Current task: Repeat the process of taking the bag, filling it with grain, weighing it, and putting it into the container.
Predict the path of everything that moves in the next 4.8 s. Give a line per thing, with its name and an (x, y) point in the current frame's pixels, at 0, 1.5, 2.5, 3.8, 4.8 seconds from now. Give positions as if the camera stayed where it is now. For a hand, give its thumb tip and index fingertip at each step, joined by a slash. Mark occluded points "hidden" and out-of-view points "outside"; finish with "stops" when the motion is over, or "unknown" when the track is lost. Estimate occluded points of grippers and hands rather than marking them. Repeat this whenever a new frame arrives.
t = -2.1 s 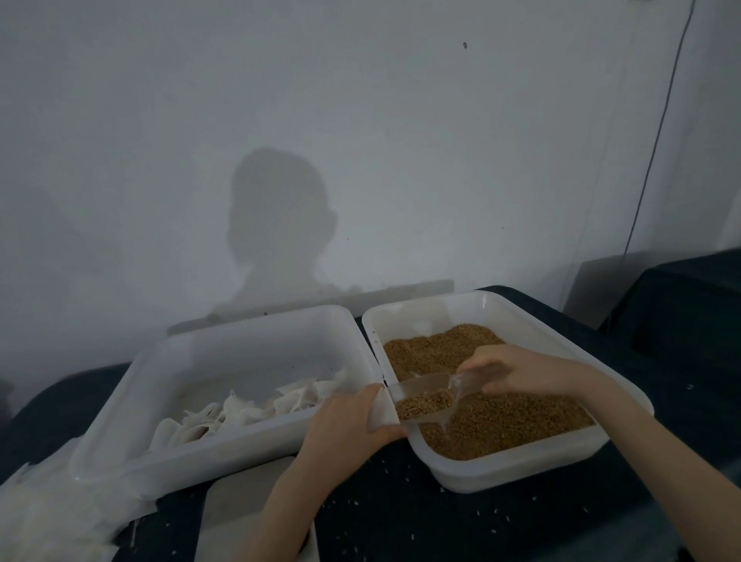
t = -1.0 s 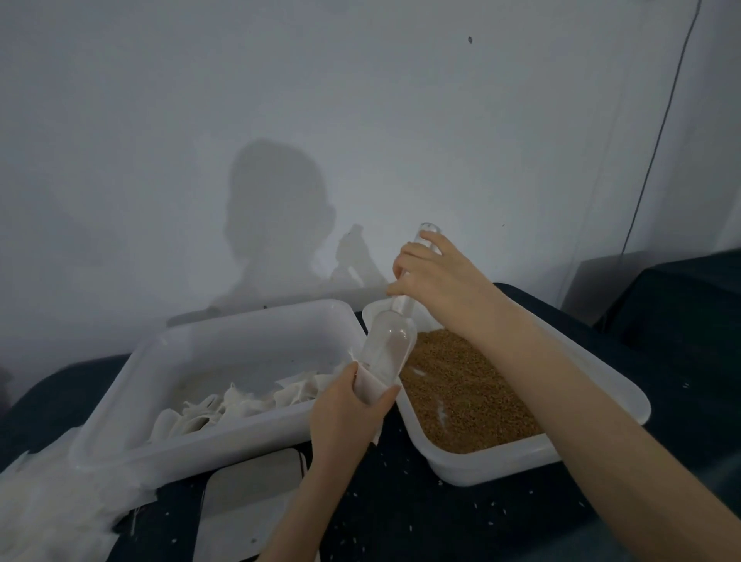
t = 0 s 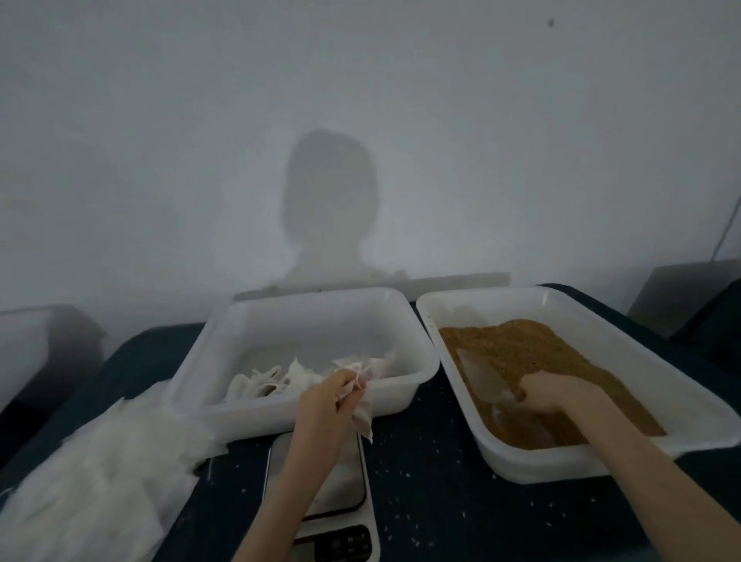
white drawstring filter bag: (357, 403) (303, 464) (297, 465) (330, 370) (324, 371)
white drawstring filter bag: hidden (119, 535) (119, 535) (119, 535) (155, 511)
left hand: (361, 383)/(366, 393) (232, 447)/(239, 443) (234, 458)/(242, 449) (238, 465)/(247, 454) (145, 522)/(164, 513)
right hand: (509, 403)/(533, 410) (382, 427)/(385, 451) (322, 458)/(319, 457) (324, 354)/(315, 360) (238, 484)/(224, 493)

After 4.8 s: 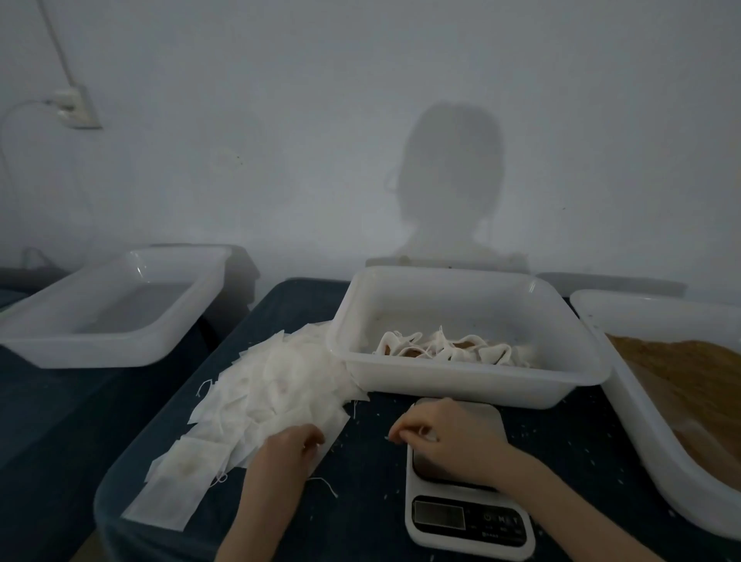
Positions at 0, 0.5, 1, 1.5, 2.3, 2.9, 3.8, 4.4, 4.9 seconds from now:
clear plastic scoop: (677, 415) (677, 415) (677, 415) (677, 415) (677, 415) (677, 415) (682, 411) (714, 448) (730, 463)
white drawstring filter bag: (315, 431) (358, 424) (413, 422) (449, 437) (487, 438) (507, 429) (543, 413) (561, 422) (557, 422)
left hand: (312, 438)/(325, 435) (326, 392)/(349, 395) (418, 410)/(433, 394) (438, 421)/(441, 417) (520, 484)/(481, 369) (512, 446)/(515, 410) (550, 429)/(546, 420) (563, 433)/(567, 436) (558, 433)/(562, 436)
right hand: (397, 431)/(382, 435) (390, 413)/(370, 410) (416, 400)/(417, 411) (456, 404)/(456, 404) (488, 418)/(472, 420) (527, 426)/(537, 451) (687, 448)/(705, 448) outside/(728, 424) outside/(735, 443)

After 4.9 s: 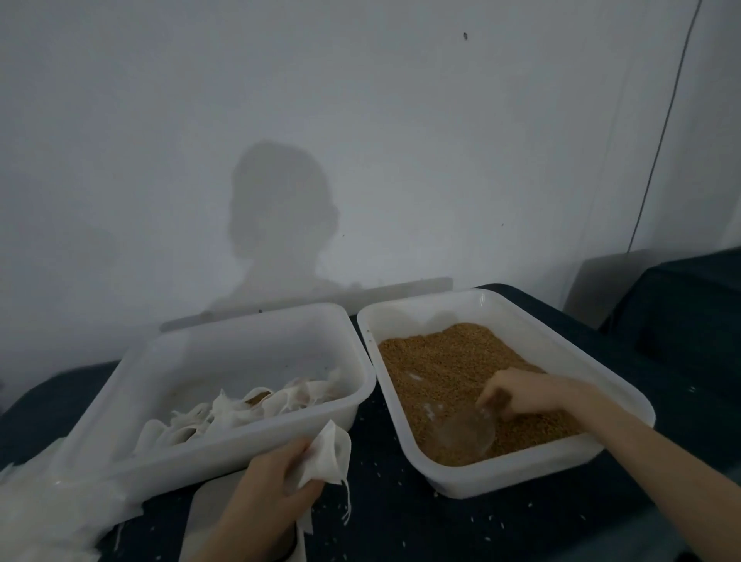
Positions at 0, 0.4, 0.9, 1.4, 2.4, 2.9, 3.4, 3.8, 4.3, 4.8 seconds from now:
clear plastic scoop: (470, 426) (454, 402) (418, 373) (353, 426) (318, 442) (304, 423) (286, 410) (306, 398) (308, 398) (275, 398)
white drawstring filter bag: (323, 458) (321, 461) (303, 452) (273, 460) (268, 482) (281, 473) (278, 463) (277, 465) (275, 462) (277, 454)
left hand: (324, 470)/(316, 477) (321, 475)/(312, 483) (305, 469)/(297, 471) (274, 477)/(270, 456) (296, 484)/(278, 435) (306, 473)/(285, 434) (307, 464)/(278, 456) (298, 465)/(279, 441) (300, 461)/(286, 446) (294, 451)/(271, 443)
right hand: (506, 413)/(472, 407) (501, 396)/(472, 391) (464, 380)/(436, 366) (407, 418)/(380, 406) (363, 416)/(332, 404) (342, 369)/(303, 365) (340, 329)/(291, 352) (352, 355)/(307, 354) (364, 351)/(319, 349) (341, 336)/(298, 344)

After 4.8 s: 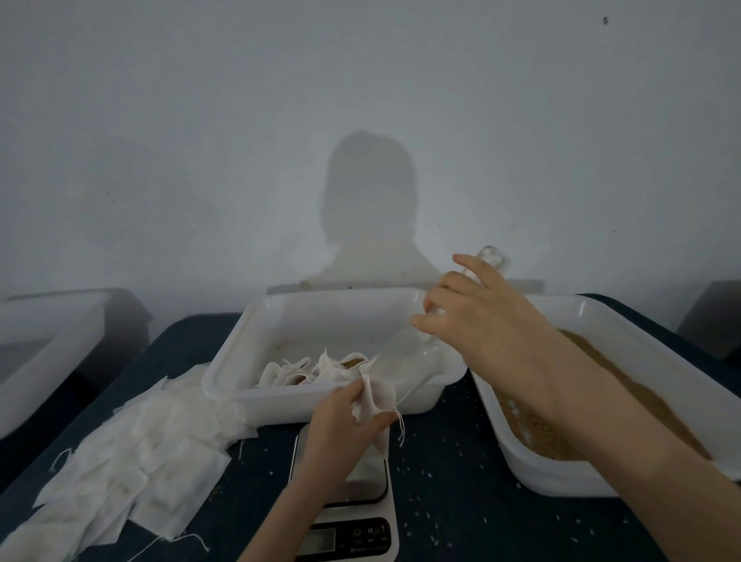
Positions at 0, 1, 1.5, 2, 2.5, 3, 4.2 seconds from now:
clear plastic scoop: (412, 353) (529, 393) (514, 404) stops
white drawstring filter bag: (375, 411) (357, 434) (342, 437) (333, 440) stops
left hand: (395, 411)/(373, 400) (346, 431)/(373, 429) (333, 416)/(345, 428) (282, 421)/(292, 441) (266, 435)/(282, 441) stops
right hand: (463, 312)/(417, 315) (565, 404)/(561, 406) (505, 351)/(506, 360) (397, 412)/(403, 432) (424, 408)/(416, 421) (424, 407)/(416, 419) (404, 407)/(397, 417)

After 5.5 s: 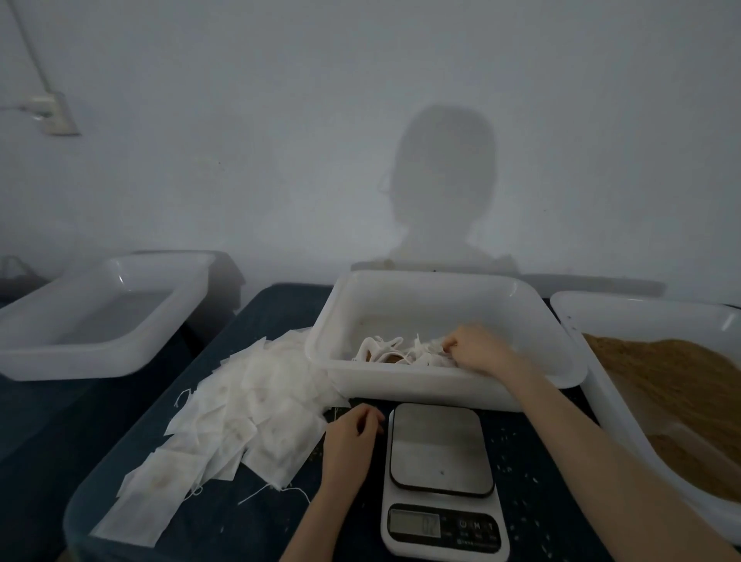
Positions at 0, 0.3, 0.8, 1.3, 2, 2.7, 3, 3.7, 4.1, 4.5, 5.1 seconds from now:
white drawstring filter bag: (435, 352) (430, 349) (442, 337) stops
white drawstring filter bag: (285, 446) (285, 446) (294, 434) (322, 399) (427, 386) (449, 408) (445, 398) (451, 432) (468, 429) (480, 417) (560, 406)
left hand: (372, 413)/(387, 425) (368, 411)/(384, 422) (315, 450)/(294, 434) (313, 385)/(316, 369) (422, 382)/(428, 370) (449, 402)/(440, 386) (451, 388)/(444, 367) (442, 384)/(455, 381) (500, 472)/(490, 390) (515, 444)/(495, 417) (581, 433)/(566, 395)
right hand: (457, 351)/(450, 361) (438, 345)/(451, 362) (454, 338)/(451, 315) (422, 361)/(412, 364) (433, 398)/(431, 401) (461, 404)/(464, 404) (478, 414)/(463, 420) (458, 432)/(456, 415) (485, 426)/(475, 430) (499, 426)/(487, 422) (677, 439)/(692, 433)

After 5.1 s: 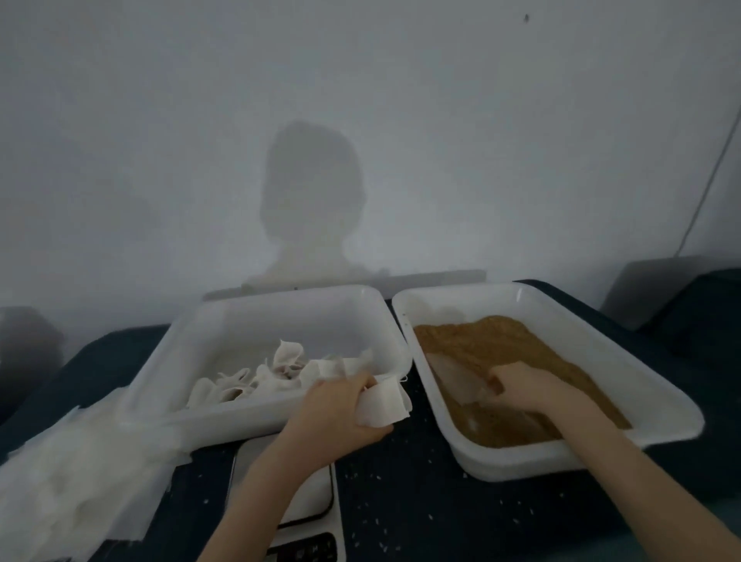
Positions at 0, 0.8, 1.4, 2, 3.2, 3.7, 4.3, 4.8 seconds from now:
clear plastic scoop: (469, 384) (515, 397) (546, 402) (510, 394) (458, 374) (426, 385) (408, 384) (385, 357)
white drawstring filter bag: (383, 403) (403, 405) (406, 411) (390, 411) (373, 407) (363, 407) (360, 407) (352, 402)
left hand: (395, 425)/(382, 393) (417, 431)/(401, 404) (421, 439)/(404, 410) (406, 439)/(390, 412) (391, 432)/(374, 401) (381, 426)/(361, 387) (386, 418)/(364, 374) (380, 416)/(352, 408)
right hand: (480, 403)/(492, 394) (541, 373)/(543, 372) (562, 376)/(565, 378) (549, 395)/(526, 395) (507, 374)/(479, 360) (474, 381)/(441, 365) (446, 365)/(413, 357) (413, 306)/(366, 309)

